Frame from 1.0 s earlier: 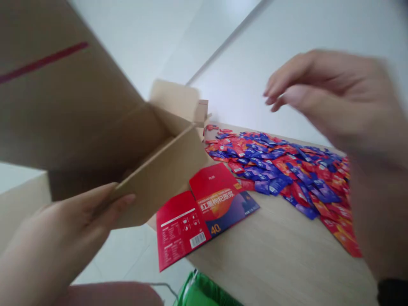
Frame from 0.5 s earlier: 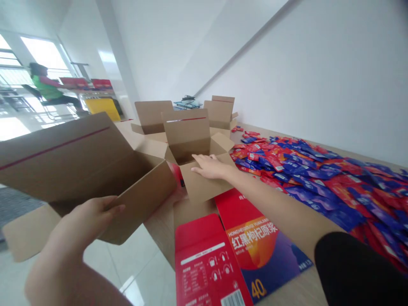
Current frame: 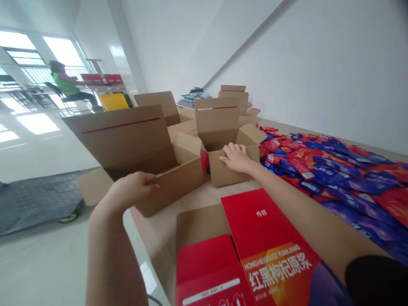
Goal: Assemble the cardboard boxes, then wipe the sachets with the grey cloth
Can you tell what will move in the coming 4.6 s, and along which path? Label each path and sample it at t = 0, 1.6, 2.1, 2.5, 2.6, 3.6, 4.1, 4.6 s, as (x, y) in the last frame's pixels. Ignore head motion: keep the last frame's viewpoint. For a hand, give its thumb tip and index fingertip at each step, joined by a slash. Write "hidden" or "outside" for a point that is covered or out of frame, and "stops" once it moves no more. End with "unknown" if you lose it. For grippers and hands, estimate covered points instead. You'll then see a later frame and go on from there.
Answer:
open cardboard box with red print: (148, 166) (173, 168) (173, 163) (185, 161) stops
open cardboard box with red print: (225, 140) (239, 130) stops
red and blue printed folding box: (245, 259) (245, 259) (245, 259) (241, 267) (241, 266) outside outside outside
right hand: (222, 157)/(224, 153) (201, 162)/(200, 158) (215, 153)/(215, 139) unknown

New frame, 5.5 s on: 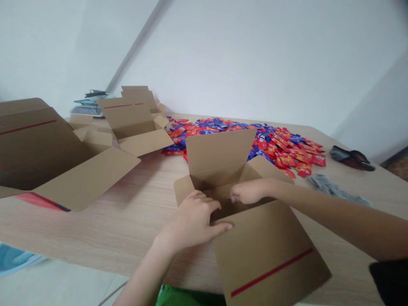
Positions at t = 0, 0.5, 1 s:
red and blue printed folding box: (239, 208) (238, 199) (153, 205)
left hand: (233, 228)/(221, 218) (234, 236)/(221, 233) (166, 224)/(162, 234)
right hand: (238, 202)/(238, 209) (233, 208)/(236, 214) (192, 179)/(188, 184)

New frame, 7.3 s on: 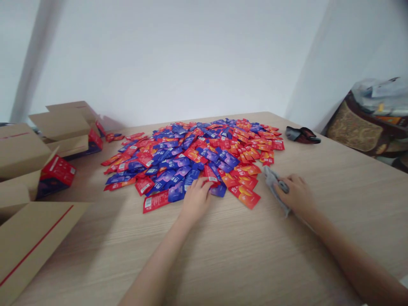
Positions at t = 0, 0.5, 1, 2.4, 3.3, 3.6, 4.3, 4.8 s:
grey cloth: (278, 188) (274, 189) (285, 194) (229, 232) (233, 254) (227, 241) (239, 251) (241, 240)
red and orange sachet: (210, 173) (206, 168) (187, 215) (229, 253) (220, 243) stops
left hand: (209, 192)/(213, 185) (208, 175)/(205, 171) (180, 243)/(187, 219) (219, 286)/(219, 253) (202, 260)/(207, 234) (210, 283)/(203, 251) (206, 281)/(203, 249) (203, 278)/(205, 248)
right hand: (277, 183)/(280, 178) (268, 186)/(265, 176) (280, 185)/(278, 173) (223, 229)/(212, 219) (237, 253)/(219, 233) (219, 234)/(214, 218) (235, 231)/(227, 212) (235, 228)/(229, 223)

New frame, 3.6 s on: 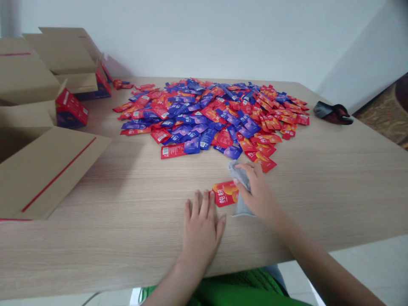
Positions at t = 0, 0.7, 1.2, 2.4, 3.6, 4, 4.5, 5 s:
grey cloth: (242, 187) (250, 196) (249, 191) (240, 197) (246, 186) (225, 189) (233, 186) (245, 188)
left hand: (220, 215)/(214, 194) (217, 213)/(215, 193) (214, 211)/(216, 192) stops
right hand: (235, 181)/(230, 169) (247, 183)/(242, 167) (245, 182)/(239, 178) (236, 193)/(229, 189) (244, 182)/(235, 178) (220, 190)/(212, 183) (238, 184)/(227, 173) (244, 185)/(234, 176)

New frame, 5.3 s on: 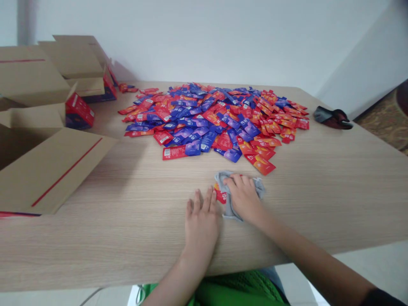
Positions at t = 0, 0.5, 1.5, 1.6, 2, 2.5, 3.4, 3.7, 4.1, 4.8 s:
grey cloth: (236, 192) (239, 193) (256, 196) (250, 192) (229, 190) (216, 188) (247, 191) (217, 194) (230, 188) (220, 190)
red and orange sachet: (221, 194) (221, 194) (226, 194) (225, 194) (212, 197) (215, 195) (221, 192) (219, 193) (216, 195) hidden
left hand: (210, 211)/(216, 194) (209, 211)/(215, 193) (215, 212)/(213, 193) (215, 218)/(211, 196) (209, 215)/(212, 199) (210, 216)/(211, 201) (207, 216)/(212, 197) (208, 216)/(211, 202) (209, 215)/(212, 198) (209, 215)/(211, 199)
right hand: (232, 189)/(225, 184) (236, 190)/(227, 182) (262, 185)/(255, 176) (254, 184)/(246, 174) (220, 194)/(214, 183) (211, 195)/(203, 184) (243, 191)/(235, 178) (215, 196)/(206, 185) (227, 188)/(217, 175) (214, 191)/(205, 182)

